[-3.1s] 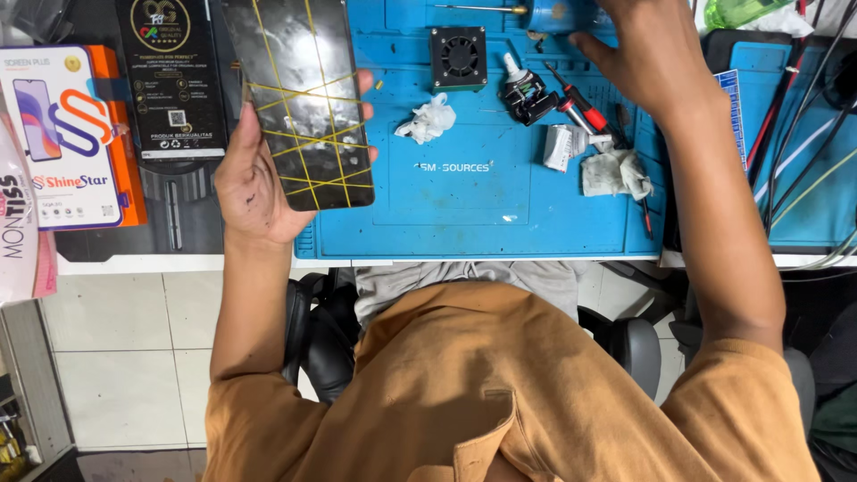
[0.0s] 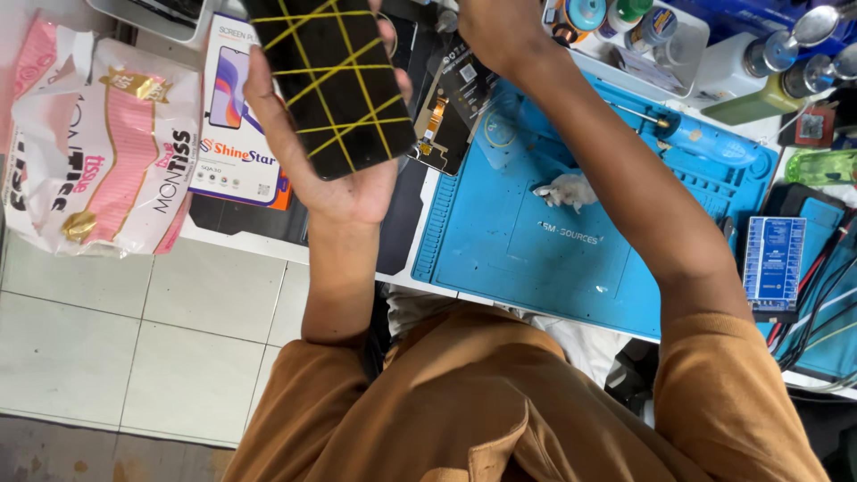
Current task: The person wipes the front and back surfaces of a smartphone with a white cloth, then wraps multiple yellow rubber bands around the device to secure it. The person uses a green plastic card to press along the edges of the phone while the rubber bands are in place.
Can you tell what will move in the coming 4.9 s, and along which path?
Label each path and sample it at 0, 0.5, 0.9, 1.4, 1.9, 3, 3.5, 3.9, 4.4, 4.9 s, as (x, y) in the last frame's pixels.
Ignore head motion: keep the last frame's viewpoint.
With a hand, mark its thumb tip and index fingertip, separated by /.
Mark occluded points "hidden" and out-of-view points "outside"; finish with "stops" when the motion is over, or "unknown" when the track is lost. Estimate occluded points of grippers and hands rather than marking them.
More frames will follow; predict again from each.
black smartphone wrapped in yellow bands: (328, 74) (561, 166) (644, 290) (664, 306) (681, 274) (607, 282) (602, 271) (601, 258) (626, 255) (627, 252)
yellow rubber band: hidden (697, 74) (726, 283) (731, 311) (778, 312) hidden hidden hidden hidden hidden
left hand: (251, 58)/(336, 15) (519, 139)/(586, 145) (669, 259)/(660, 282) (708, 288)/(671, 296) (678, 226)/(707, 256) (660, 279)/(601, 274) (654, 256)/(575, 252) (648, 236)/(581, 226) (427, 96)/(425, 95) outside

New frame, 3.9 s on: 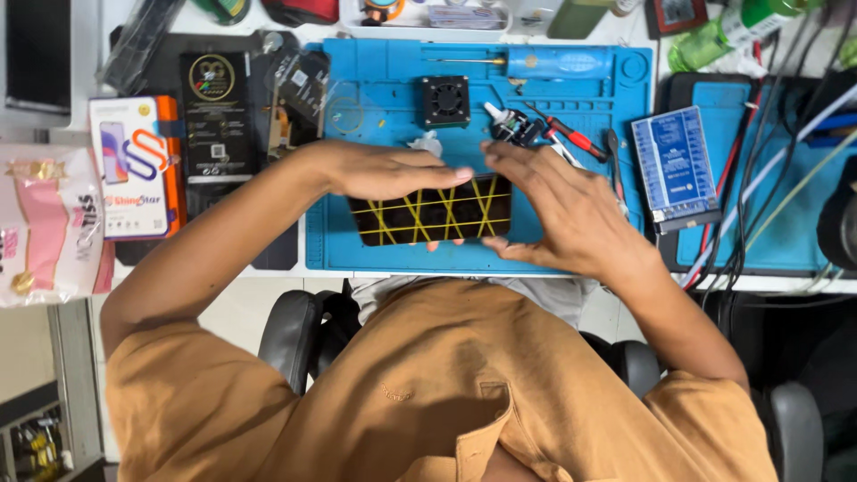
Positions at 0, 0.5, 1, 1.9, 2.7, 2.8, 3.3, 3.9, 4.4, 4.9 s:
black smartphone wrapped in yellow bands: (431, 210) (453, 200) (451, 197) (453, 170) (492, 188) (491, 187) (489, 188) (449, 166) (436, 182) (460, 194)
left hand: (464, 176)/(450, 190) (246, 120)/(270, 120) outside outside (503, 229)/(460, 144) (500, 229)/(461, 145) (494, 235)/(461, 139) (418, 167)/(461, 136) (397, 162)/(465, 154) (430, 176)/(484, 184)
right hand: (486, 245)/(498, 156) (478, 238)/(487, 155) (467, 238)/(494, 154) (462, 210)/(494, 132) (520, 237)/(568, 138) (527, 237)/(567, 148) (537, 247)/(577, 152) (658, 129)/(668, 104) (558, 158)/(564, 137) (549, 111)/(551, 95)

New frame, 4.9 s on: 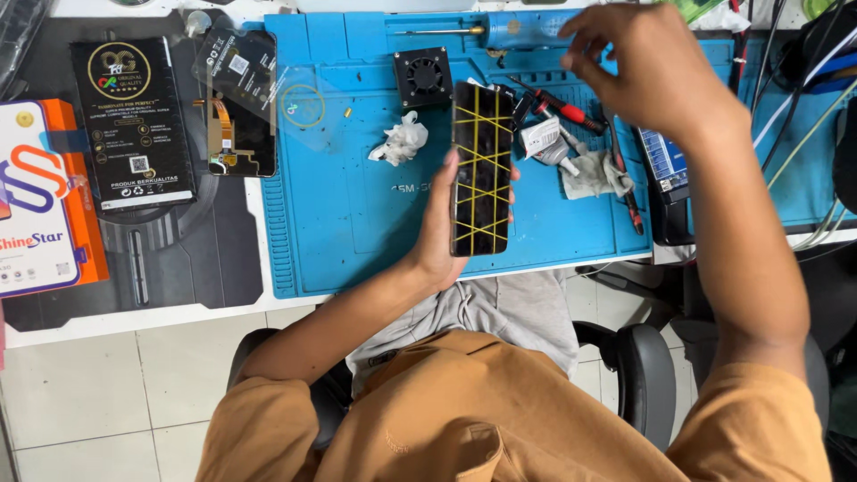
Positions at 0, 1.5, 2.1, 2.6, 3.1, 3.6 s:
black smartphone wrapped in yellow bands: (482, 169) (528, 251) (397, 188) (489, 158) (479, 143) (480, 135)
small black and green fan lamp: (423, 76) (423, 76) (446, 85) (621, 53) (573, 95) (557, 85)
left hand: (447, 151)/(506, 154) (499, 227)/(560, 216) (338, 193)/(411, 130) (428, 147)/(522, 132) (428, 142)/(503, 131) (455, 132)/(492, 103)
right hand: (571, 60)/(572, 41) (646, 293)/(653, 290) (461, 124)/(429, 49) (644, 138)/(648, 21) (610, 145)/outside (605, 128)/outside

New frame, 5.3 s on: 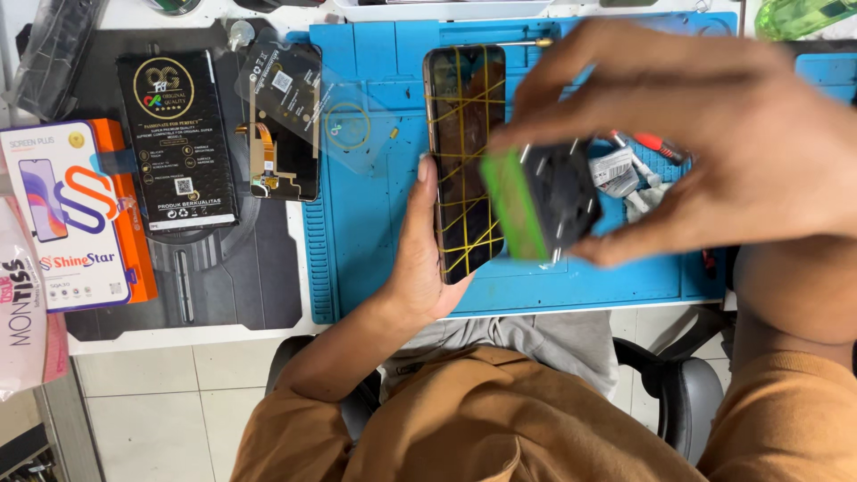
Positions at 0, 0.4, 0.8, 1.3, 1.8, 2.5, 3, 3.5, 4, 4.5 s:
small black and green fan lamp: (540, 198) (559, 77) (548, 136) (537, 206) (552, 229) (535, 212) (540, 175) (545, 109) (540, 148) (534, 240)
left hand: (421, 163)/(492, 144) (419, 158)/(496, 142) (420, 156)/(490, 139) (416, 148)/(491, 129) (416, 146)/(487, 127) (414, 152)/(481, 132) (414, 144)/(491, 133) (416, 145)/(493, 139) (419, 151)/(491, 129) (419, 152)/(488, 133)
right hand: (582, 246)/(507, 131) (583, 162)/(578, 13) (570, 201)/(538, 66) (569, 259)/(497, 142) (580, 257)/(504, 153) (569, 252)/(503, 142) (568, 227)/(531, 100) (546, 198)/(519, 43) (570, 214)/(522, 94) (566, 277)/(505, 173)

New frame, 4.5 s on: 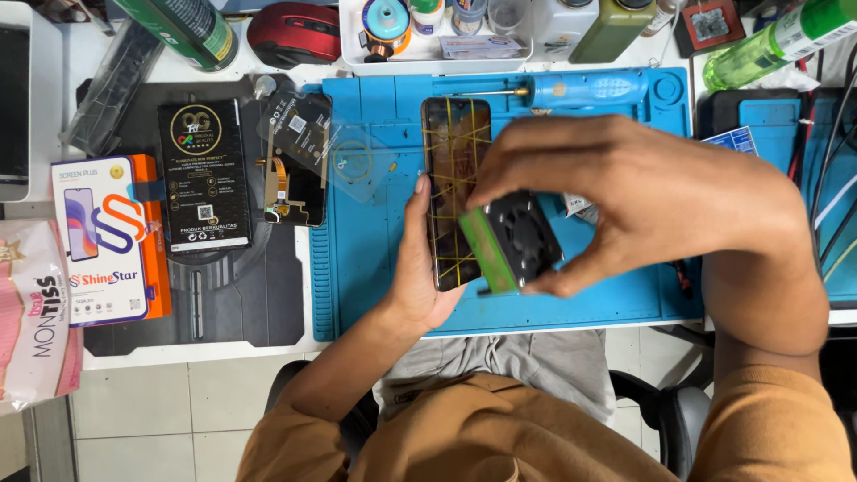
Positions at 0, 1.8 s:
left hand: (417, 182)/(478, 166) (393, 185)/(480, 164)

